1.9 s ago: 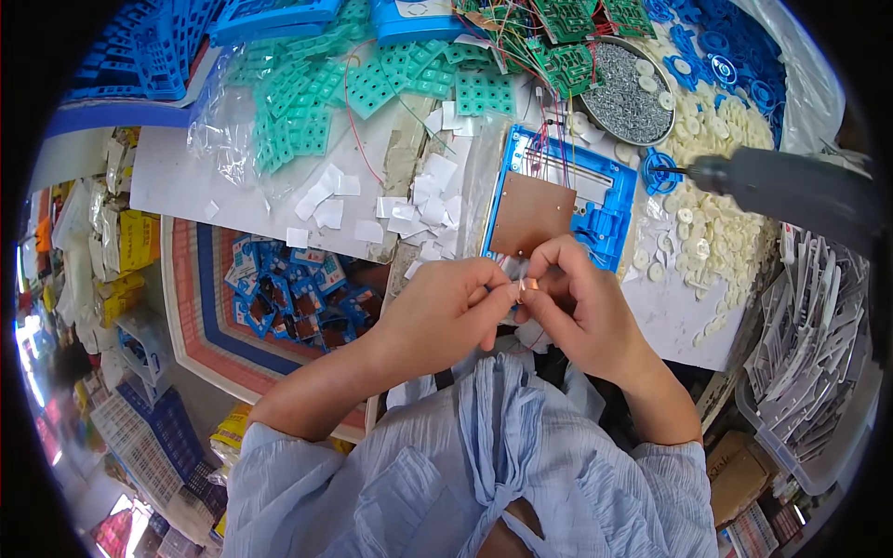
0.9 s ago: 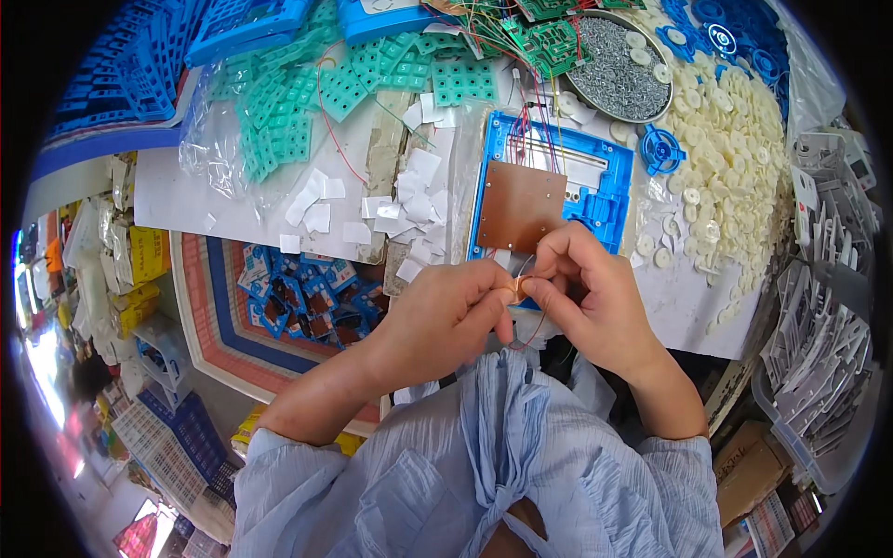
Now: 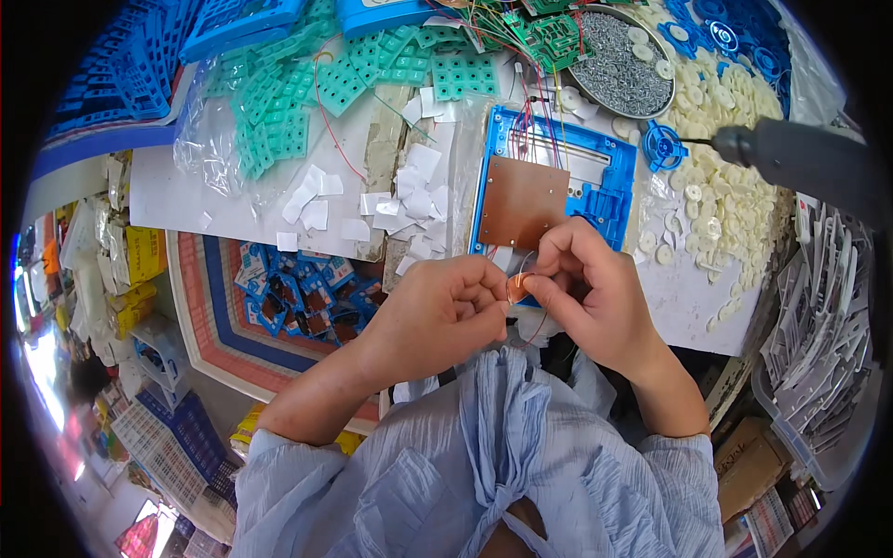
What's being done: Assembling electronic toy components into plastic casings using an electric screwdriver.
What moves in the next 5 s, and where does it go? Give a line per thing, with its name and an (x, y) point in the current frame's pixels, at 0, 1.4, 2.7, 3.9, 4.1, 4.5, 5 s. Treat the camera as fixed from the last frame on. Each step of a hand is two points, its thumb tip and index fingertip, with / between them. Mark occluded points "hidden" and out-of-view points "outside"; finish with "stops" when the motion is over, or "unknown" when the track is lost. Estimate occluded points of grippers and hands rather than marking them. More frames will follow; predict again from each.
copper foil tab with red wire: (516, 286) (515, 288) (527, 285) (526, 277) (524, 273) (523, 268) (520, 257)
small white backing paper: hidden hidden (527, 287) (517, 274) (518, 269) (521, 265) (515, 255)
left hand: (502, 312)/(502, 309) (505, 298)/(500, 298) (513, 303)/(507, 292) (516, 293)/(512, 264) (515, 284)/(507, 265) (497, 284)/(503, 275) (478, 282)/(495, 267)
right hand: (530, 282)/(544, 263) (531, 288)/(543, 271) (541, 304)/(543, 291) (543, 291)/(545, 282) (539, 291)/(545, 281) (534, 289)/(541, 276) (530, 286)/(532, 275)

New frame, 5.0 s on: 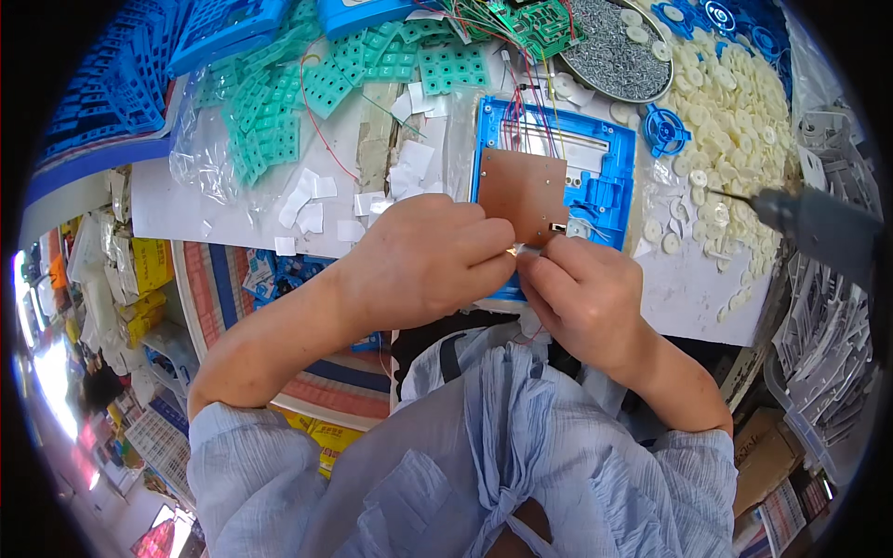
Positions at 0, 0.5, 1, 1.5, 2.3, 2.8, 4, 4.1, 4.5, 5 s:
copper foil tab with red wire: (520, 251) (516, 256) (512, 260) (508, 264) (500, 257) (497, 249) hidden hidden hidden hidden
small white backing paper: (515, 250) (511, 253) (507, 256) (503, 258) (435, 217) (433, 221) hidden hidden hidden hidden
left hand: (478, 279)/(494, 263) (483, 276)/(492, 267) (470, 279)/(482, 269) (483, 273)/(483, 256) (449, 243)/(434, 256) (445, 245)/(434, 257) (540, 293)/(559, 274) (539, 295)/(561, 275) (538, 288)/(563, 278) (568, 258)/(566, 246)
right hand: (532, 281)/(533, 270) (538, 287)/(533, 270) (546, 320)/(523, 262) (539, 322)/(520, 259) (542, 292)/(523, 248) (527, 300)/(492, 249) (588, 306)/(588, 285) (586, 310)/(587, 288) (573, 324)/(570, 301) (581, 319)/(586, 312)

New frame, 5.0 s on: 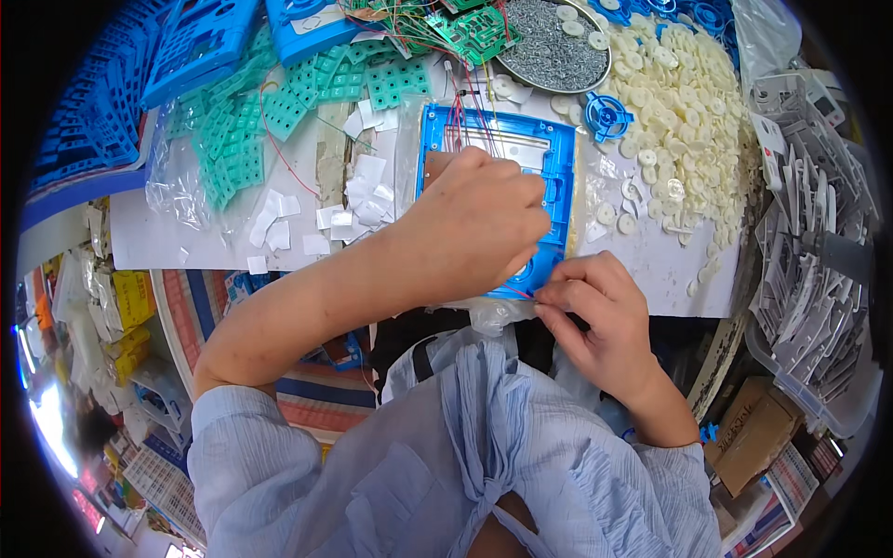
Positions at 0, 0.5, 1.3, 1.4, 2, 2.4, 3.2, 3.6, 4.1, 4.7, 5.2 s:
thin yellow wire with small end component: (496, 116) (496, 116) (496, 116) (496, 116) (493, 160) (490, 193) (511, 166) (522, 152) (520, 169) (512, 182) (518, 181)
left hand: (523, 248)/(519, 237) (492, 307)/(506, 295) (489, 321)/(528, 299) (490, 318)/(529, 300) (456, 117)/(444, 103) (488, 136)/(487, 124) (503, 149)/(518, 126) (495, 146)/(493, 136) (498, 156)/(498, 146) (501, 165)/(498, 159) (501, 163)/(498, 156)
right hand: (542, 305)/(545, 297) (543, 309)/(543, 301) (551, 295)/(552, 285) (555, 287)/(557, 278) (498, 143)/(515, 143) (517, 184)/(506, 165) (531, 154)/(532, 139) (551, 169)/(548, 153) (546, 185)/(544, 178) (532, 194)/(532, 181) (533, 187)/(534, 174)

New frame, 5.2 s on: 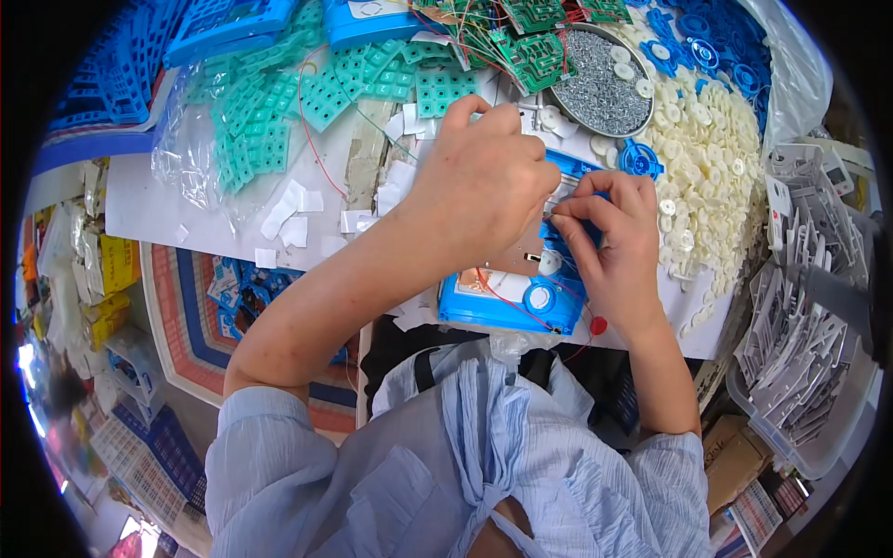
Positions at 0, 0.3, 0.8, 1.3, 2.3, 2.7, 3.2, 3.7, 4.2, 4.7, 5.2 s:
thin yellow wire with small end component: (548, 215) (546, 216) (548, 215) hidden hidden (545, 208) (540, 201) stops
small black switch with wires: (515, 120) (515, 120) (515, 120) (515, 120) (515, 120) (515, 120) (515, 120) (515, 120) (515, 120) (524, 124) (548, 152)
left hand: (535, 194)/(532, 186) (539, 181)/(545, 176) (537, 204)/(538, 198) (516, 240)/(536, 215) (528, 216)/(539, 196) (537, 204)/(554, 175) (438, 319)/(470, 287) (411, 288)/(439, 278) (436, 212)/(444, 195) (504, 142)/(501, 120) (524, 158)/(515, 146)
right hand: (560, 222)/(564, 209) (560, 255)/(560, 225) (555, 260)/(556, 222) (556, 259)/(557, 226) (550, 268)/(552, 219) (551, 273)/(553, 216) (555, 273)/(552, 215) (565, 265)/(559, 227) (482, 335)/(469, 273) (474, 335)/(464, 269) (504, 327)/(477, 273)

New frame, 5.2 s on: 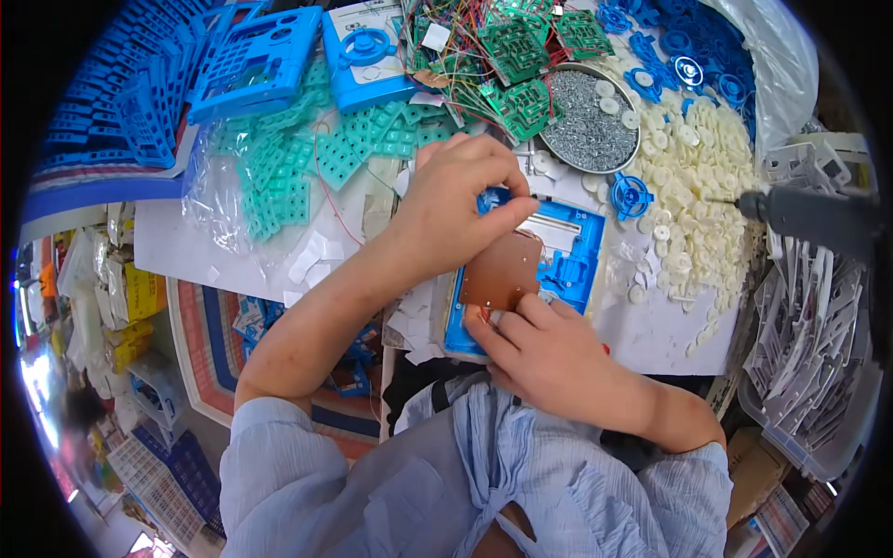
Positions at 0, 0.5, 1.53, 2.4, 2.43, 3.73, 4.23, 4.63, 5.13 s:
small black switch with wires: (539, 198) (539, 227) (518, 233) (520, 243) (520, 244) (526, 245) (521, 241) hidden hidden
long black plastic part: hidden hidden hidden outside outside (530, 280) (531, 271) stops
left hand: (518, 204)/(509, 194) (516, 235)/(516, 221) (507, 240)/(508, 226) (512, 257)/(509, 248) (513, 257)/(510, 248) (501, 252)/(506, 237) (496, 251)/(496, 240) (487, 254)/(487, 245) (478, 249)/(477, 249)
right hand: (509, 358)/(482, 310) (554, 286)/(545, 212) (668, 160)/(621, 117) outside outside (557, 300)/(554, 242) (558, 297)/(545, 241) (559, 295)/(542, 237) (555, 295)/(538, 234)

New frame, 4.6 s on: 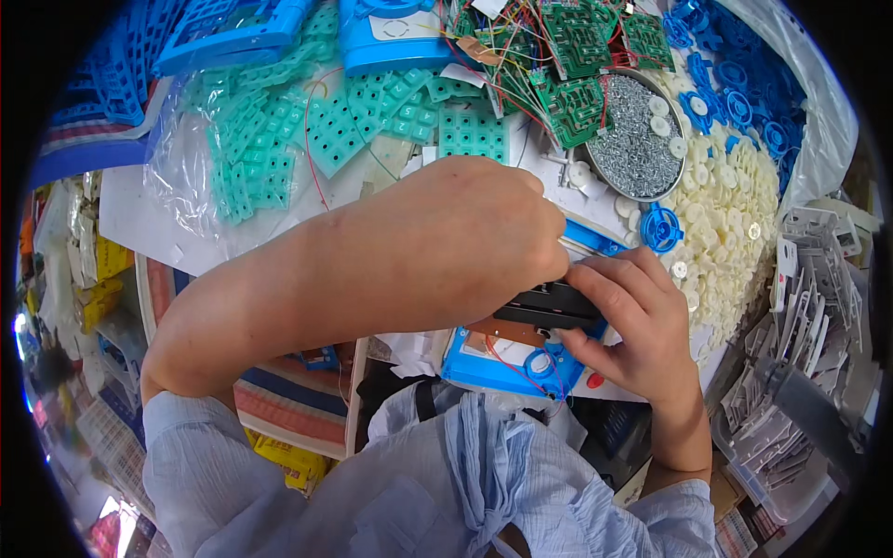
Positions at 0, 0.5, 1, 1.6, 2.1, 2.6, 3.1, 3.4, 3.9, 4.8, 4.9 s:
small black switch with wires: hidden hidden hidden hidden hidden hidden (553, 244) (559, 249) (554, 270) hidden hidden
long black plastic part: (550, 306) (553, 305) (548, 305) (545, 303) (546, 312) (525, 317) (543, 308) (547, 303) (552, 306) (545, 318) (544, 318)
left hand: (508, 279)/(509, 268) (497, 272)/(496, 270) (497, 270)/(495, 264) (494, 268)/(493, 260) (498, 275)/(502, 267) (490, 295)/(485, 282) (516, 246)/(526, 243) (530, 257)/(533, 252) (525, 271)/(531, 259) (502, 292)/(496, 289) (502, 291)/(497, 288)
right hand: (572, 328)/(572, 268) (569, 327)/(568, 263) (567, 323)/(562, 263) (566, 324)/(562, 260) (566, 330)/(548, 274) (563, 331)/(539, 285) (574, 329)/(574, 281) (574, 326)/(575, 276) (576, 328)/(575, 279) (562, 336)/(553, 295) (561, 336)/(553, 295)

